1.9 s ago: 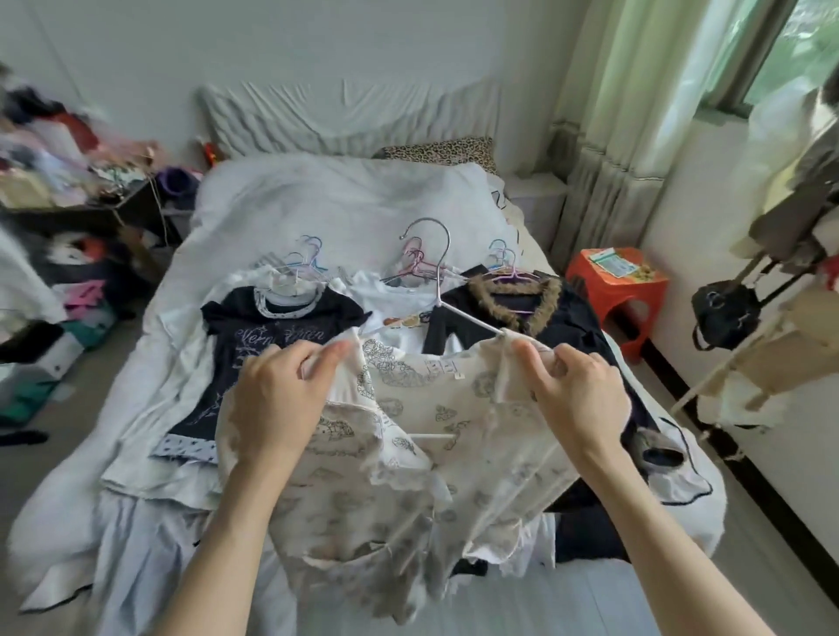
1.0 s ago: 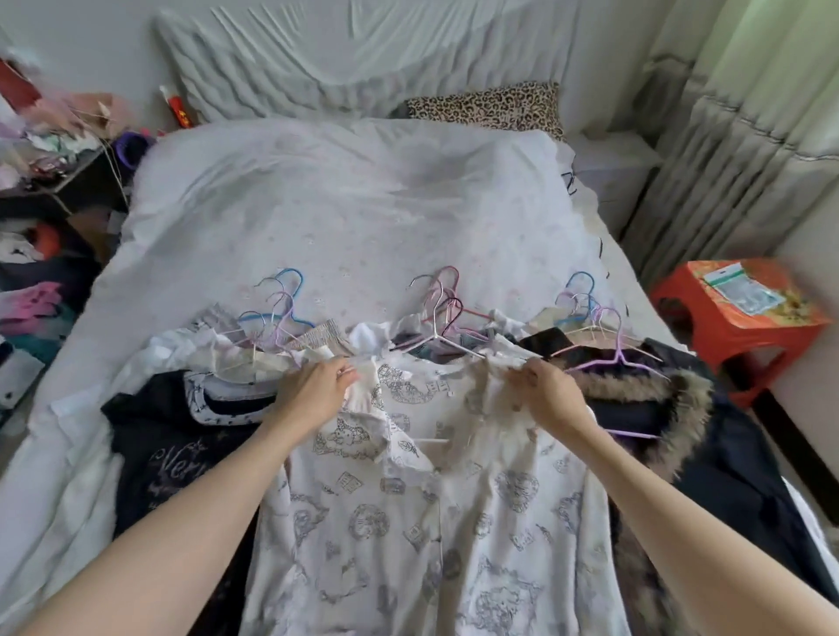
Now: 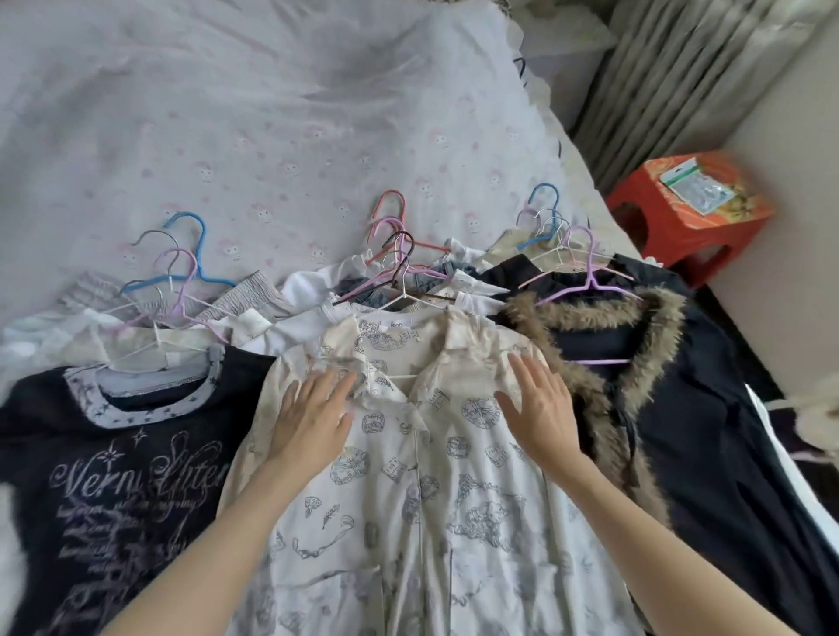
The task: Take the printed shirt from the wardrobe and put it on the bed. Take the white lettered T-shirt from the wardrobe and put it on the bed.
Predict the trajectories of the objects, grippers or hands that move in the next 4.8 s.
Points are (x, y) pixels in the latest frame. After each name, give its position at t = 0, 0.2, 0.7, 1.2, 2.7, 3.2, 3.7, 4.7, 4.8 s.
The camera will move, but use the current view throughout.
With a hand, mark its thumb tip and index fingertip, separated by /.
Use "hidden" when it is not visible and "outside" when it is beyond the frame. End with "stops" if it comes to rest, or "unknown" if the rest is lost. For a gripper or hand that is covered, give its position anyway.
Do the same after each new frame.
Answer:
left hand: (343, 422)/(349, 382) (389, 521)/(390, 476) outside unknown
right hand: (501, 399)/(512, 361) (539, 508)/(560, 455) outside unknown

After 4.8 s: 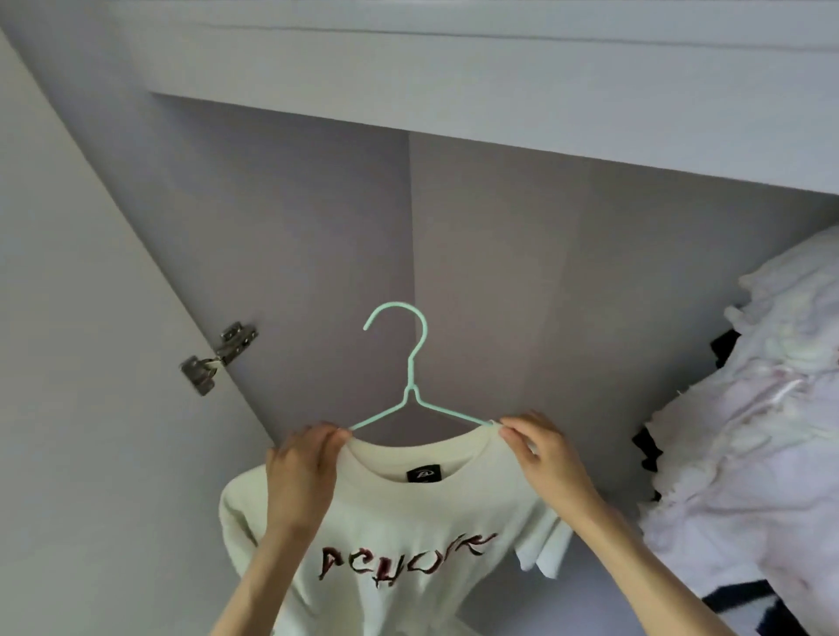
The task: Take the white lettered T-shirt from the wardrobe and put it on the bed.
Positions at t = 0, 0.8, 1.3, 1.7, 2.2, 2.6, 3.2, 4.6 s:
white ACHOCK T-shirt on hanger: (406, 570) outside hidden hidden hidden hidden hidden hidden
left hand: (338, 428)/(345, 438) outside unknown
right hand: (499, 427)/(494, 428) (183, 606)/(194, 591) unknown

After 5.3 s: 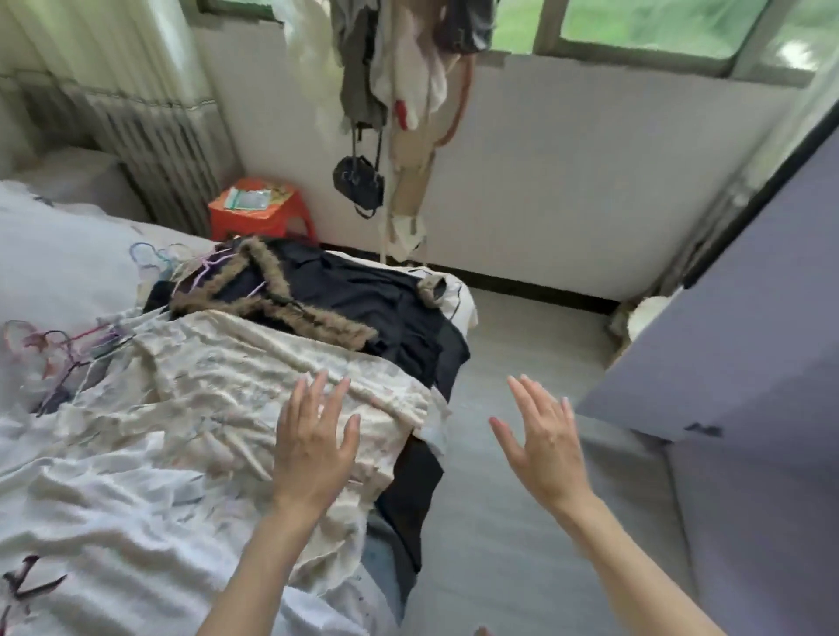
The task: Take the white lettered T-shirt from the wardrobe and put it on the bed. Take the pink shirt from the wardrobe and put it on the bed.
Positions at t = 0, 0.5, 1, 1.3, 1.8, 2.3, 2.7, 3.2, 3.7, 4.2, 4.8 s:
pink collared shirt on hanger: hidden outside outside outside outside outside outside outside outside outside (826, 383)
left hand: (354, 416)/(346, 386) (774, 390)/(761, 364) outside outside outside outside outside outside outside outside outside
right hand: (493, 417)/(509, 384) outside outside outside outside outside outside outside outside outside outside

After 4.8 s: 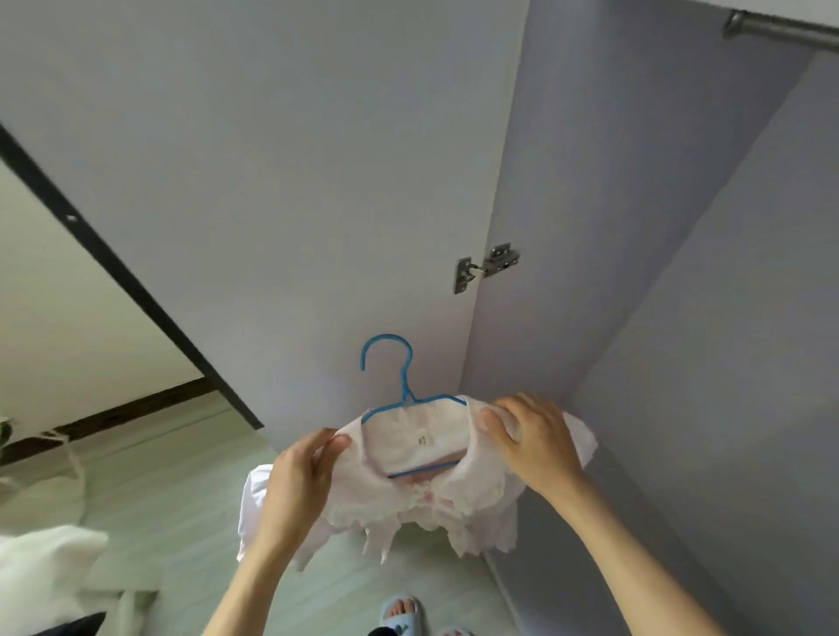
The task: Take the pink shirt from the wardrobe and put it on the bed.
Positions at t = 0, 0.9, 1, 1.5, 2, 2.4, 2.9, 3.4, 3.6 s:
pink collared shirt on hanger: (419, 505) outside outside outside outside outside outside outside outside
left hand: (337, 436)/(341, 451) outside outside unknown
right hand: (486, 408)/(494, 422) outside outside outside outside outside outside outside outside

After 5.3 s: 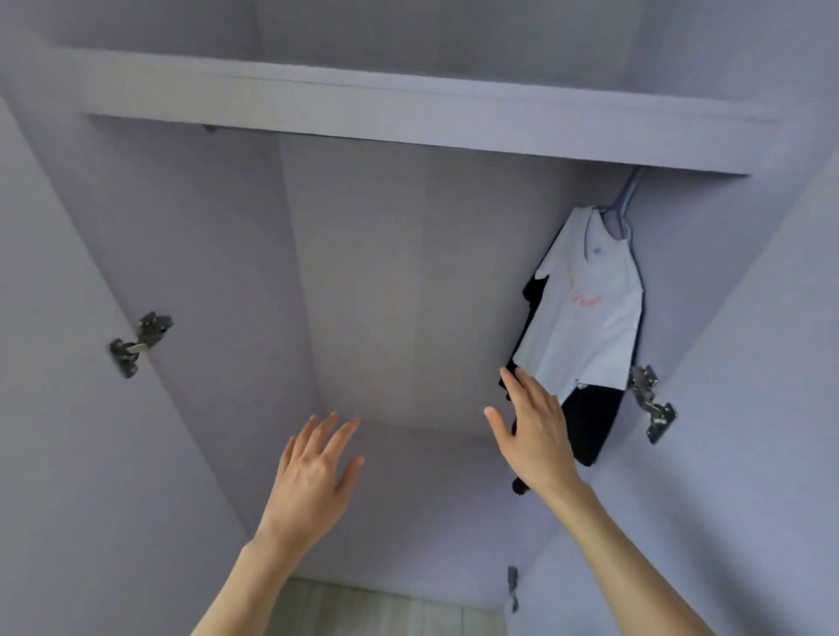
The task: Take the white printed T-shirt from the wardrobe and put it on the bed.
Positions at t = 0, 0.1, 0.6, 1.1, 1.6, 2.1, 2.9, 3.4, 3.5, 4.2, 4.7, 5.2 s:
white T-shirt with pink script on hanger: (583, 315) (583, 315) (583, 315) (554, 307) (530, 312) (535, 300) (349, 483) outside outside hidden hidden hidden
left hand: (358, 457)/(351, 432) (375, 416)/(370, 397) (509, 341)/(514, 323) (577, 282)/(575, 277) (546, 286)/(550, 287) (531, 296)/(533, 290) (250, 444)/(254, 458) outside outside unknown
right hand: (488, 405)/(504, 368) (518, 378)/(534, 346) (619, 310)/(645, 293) (586, 311)/(571, 293) (568, 251)/(564, 252) (548, 250)/(544, 258) (385, 387)/(381, 388) (210, 557)/(222, 551) (187, 616)/(199, 606) unknown

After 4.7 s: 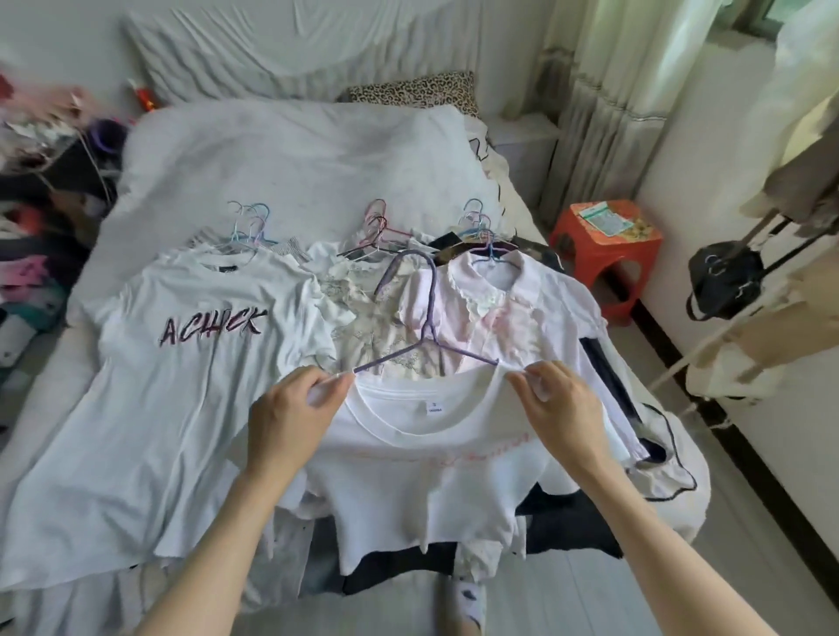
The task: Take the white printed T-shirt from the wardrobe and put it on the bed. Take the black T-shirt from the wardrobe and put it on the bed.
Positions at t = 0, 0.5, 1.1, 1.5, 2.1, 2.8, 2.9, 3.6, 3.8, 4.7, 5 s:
white T-shirt with pink script on hanger: (433, 472) (432, 357) (426, 315) (427, 320) (436, 324) (436, 324) (436, 324) hidden hidden hidden hidden
left hand: (346, 379)/(322, 400) (369, 272)/(354, 278) (375, 252)/(366, 261) (384, 269)/(380, 269) (426, 299)/(424, 294) (536, 406)/(556, 397) (574, 450)/(600, 442) unknown
right hand: (511, 373)/(525, 385) (484, 268)/(492, 279) (459, 251)/(463, 261) (468, 258)/(468, 260) (490, 302)/(497, 290) (625, 541)/(674, 552) outside unknown

